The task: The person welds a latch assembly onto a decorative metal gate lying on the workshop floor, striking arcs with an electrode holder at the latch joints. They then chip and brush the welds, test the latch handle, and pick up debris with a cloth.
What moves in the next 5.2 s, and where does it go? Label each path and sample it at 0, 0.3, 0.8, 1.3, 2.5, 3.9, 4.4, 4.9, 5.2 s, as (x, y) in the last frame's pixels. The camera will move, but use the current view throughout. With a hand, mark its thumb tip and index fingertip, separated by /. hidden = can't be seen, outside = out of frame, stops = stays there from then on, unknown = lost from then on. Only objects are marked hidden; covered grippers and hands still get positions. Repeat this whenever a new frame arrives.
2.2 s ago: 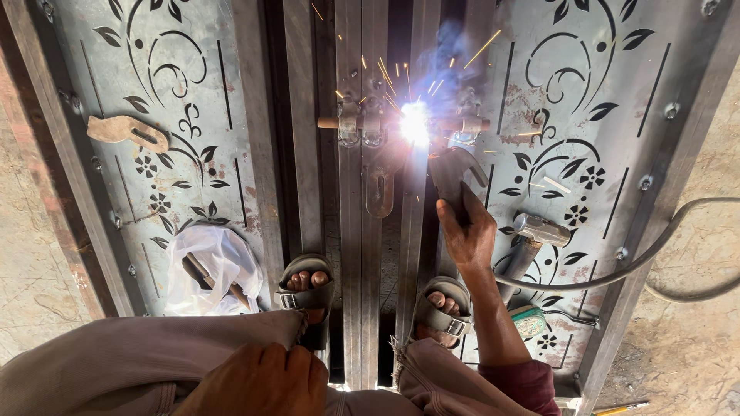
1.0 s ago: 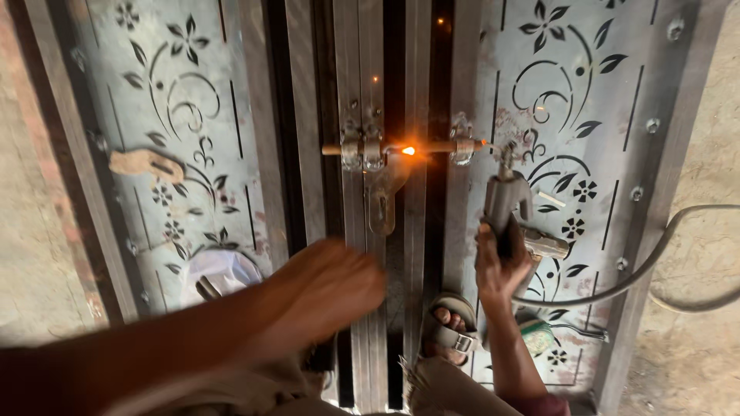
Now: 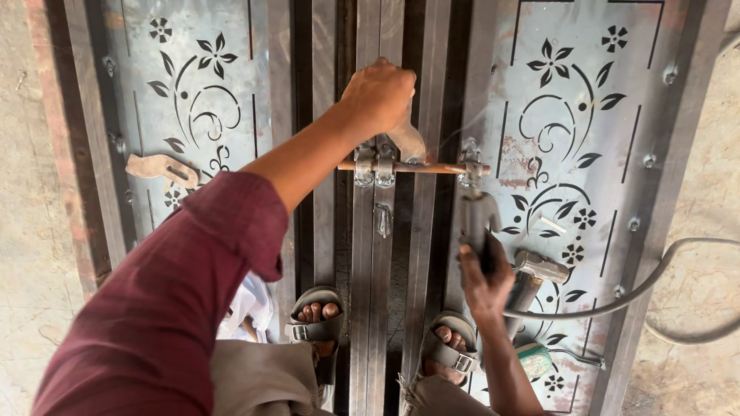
welding electrode holder with cable: (476, 225) (462, 206) (444, 207) (441, 205) (442, 211) (444, 207) stops
left hand: (403, 99)/(401, 92) (401, 91)/(403, 87) (413, 87)/(401, 86) (398, 95)/(396, 102) (410, 87)/(413, 84) (416, 86)/(416, 86) (403, 87)/(405, 81) (395, 89)/(398, 85) (408, 86)/(411, 78)
right hand: (467, 245)/(476, 233) (451, 229)/(468, 216) (439, 229)/(452, 210) (436, 228)/(455, 205) (440, 229)/(450, 217) (441, 232)/(459, 206) (442, 231)/(453, 212) stops

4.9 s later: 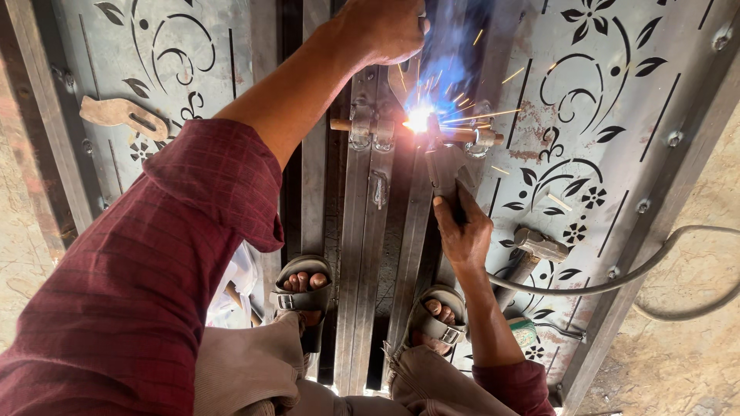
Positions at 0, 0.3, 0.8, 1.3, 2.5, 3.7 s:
welding electrode holder with cable: (447, 173) (449, 174) (450, 175) (450, 174) (452, 174) outside
left hand: (400, 33)/(403, 28) (415, 30)/(419, 20) (411, 32)/(410, 22) (411, 30)/(404, 24) (416, 31)/(413, 21) (419, 54)/(411, 46)
right hand: (440, 199)/(451, 179) (441, 201)/(452, 181) (443, 201)/(455, 177) (443, 200)/(454, 180) (447, 201)/(459, 179) outside

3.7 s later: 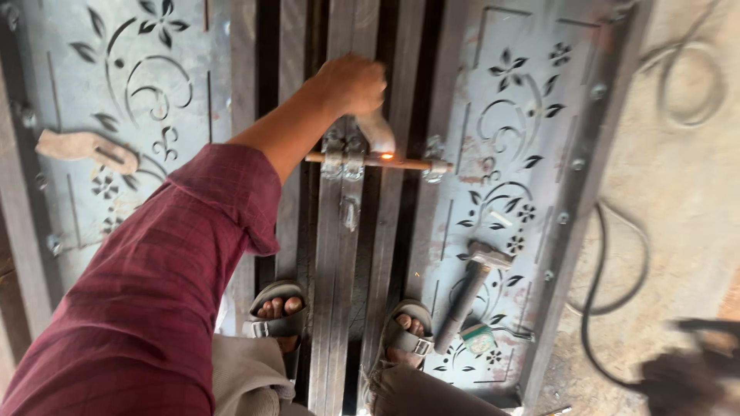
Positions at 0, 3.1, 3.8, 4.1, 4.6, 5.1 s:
welding electrode holder with cable: (700, 367) hidden (446, 309) (458, 302) (453, 300) (452, 291)
left hand: (376, 97)/(368, 90) (251, 391)/(248, 390) (313, 223)/(320, 208) (324, 235)/(333, 222) stops

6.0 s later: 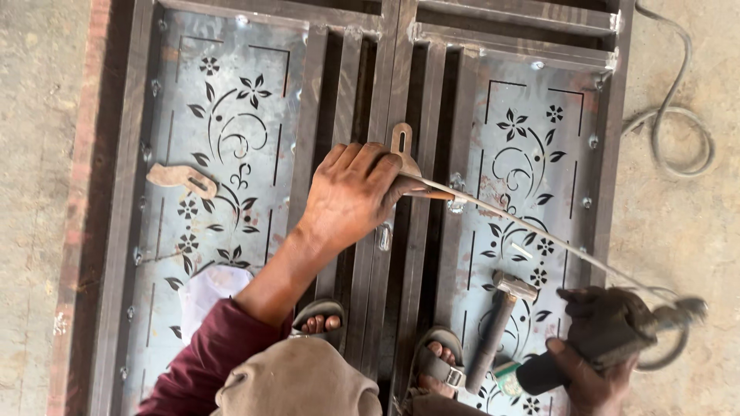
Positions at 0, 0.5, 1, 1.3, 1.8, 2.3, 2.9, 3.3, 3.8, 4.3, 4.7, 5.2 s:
welding electrode holder with cable: (601, 344) (615, 365) (640, 389) (654, 402) (578, 357) (577, 359) (582, 356) (584, 363) (580, 356) (581, 353) (583, 353) (584, 360)
sliding latch bolt with slotted handle: (406, 164) (406, 164) (396, 183) stops
long welding electrode rod: (538, 232) (536, 259) (535, 277) (534, 285) (507, 245) (501, 246) (512, 254) (509, 254) (502, 247) (507, 245) (508, 247) (508, 254)
left hand: (412, 186)/(391, 171) (446, 136)/(449, 87) (386, 149)/(388, 139) (404, 153)/(401, 151) (403, 139)/(399, 138) (400, 138)/(397, 138) stops
right hand: (551, 341)/(606, 289) (617, 361)/(677, 318) unknown

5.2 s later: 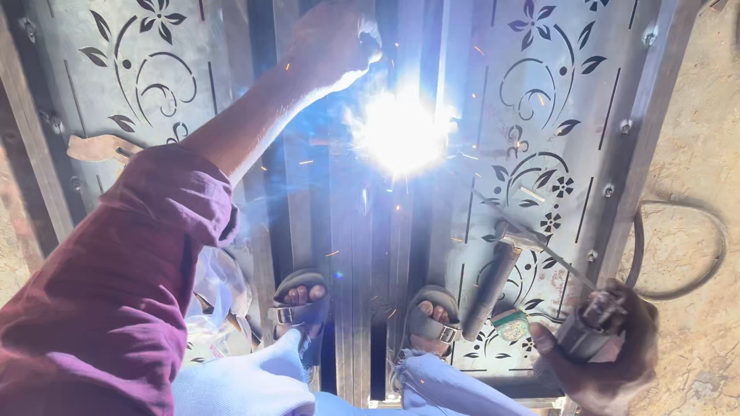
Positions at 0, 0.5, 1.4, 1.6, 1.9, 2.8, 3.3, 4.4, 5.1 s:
welding electrode holder with cable: (592, 330) (695, 347) (634, 291) (617, 312) stops
sliding latch bolt with slotted handle: (383, 112) (381, 113) (380, 136) (381, 152) (384, 154) (389, 162) (379, 157) (433, 157) (451, 153)
long welding electrode rod: (509, 221) (591, 253) (707, 299) (677, 299) stops
left hand: (374, 54)/(370, 51) (373, 61)/(370, 57) (365, 188)/(376, 166) (359, 200)/(365, 184) (301, 206)/(295, 201) (237, 411)/(260, 364) (268, 365)/(270, 331) (280, 377)/(273, 349) (276, 384)/(258, 371)
right hand: (549, 327)/(623, 300) (702, 321)/(717, 343) (626, 258)/(629, 260) (469, 224)/(466, 223) (404, 212)/(409, 212) (403, 187)/(393, 203) (381, 188)/(388, 185) (432, 181)/(423, 188) (450, 175)/(449, 175)

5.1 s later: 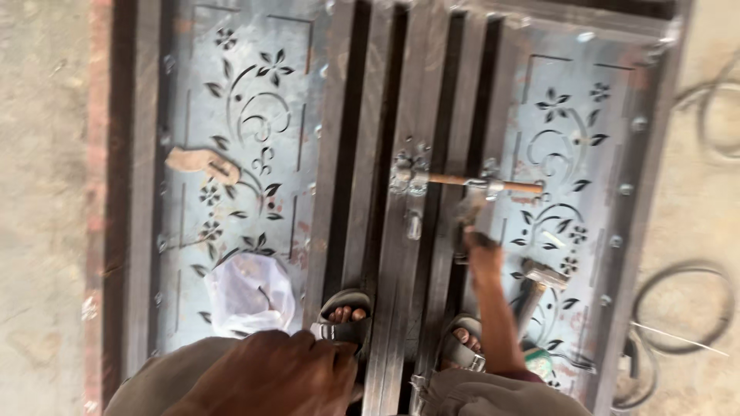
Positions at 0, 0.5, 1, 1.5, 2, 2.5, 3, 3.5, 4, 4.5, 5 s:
sliding latch bolt with slotted handle: (472, 206) (465, 211) (424, 206) (460, 208) (459, 208) (462, 207) (423, 201) stops
left hand: (342, 380)/(322, 369) (349, 381)/(342, 364) (334, 374)/(314, 362) (331, 374)/(315, 356) (325, 376)/(318, 345) (321, 371)/(309, 345) (334, 368)/(303, 356) (343, 370)/(322, 350) (357, 375)/(326, 366) (353, 382)/(318, 377) (354, 384)/(316, 380)
right hand: (473, 223)/(471, 225) (465, 228)/(456, 240) (432, 218)/(427, 230) (463, 223)/(453, 231) (463, 223)/(453, 230) (463, 220)/(461, 221) (433, 231)/(435, 227) (424, 240)/(426, 241) (427, 250)/(437, 249) (426, 243)/(427, 247) (428, 244)/(432, 240)

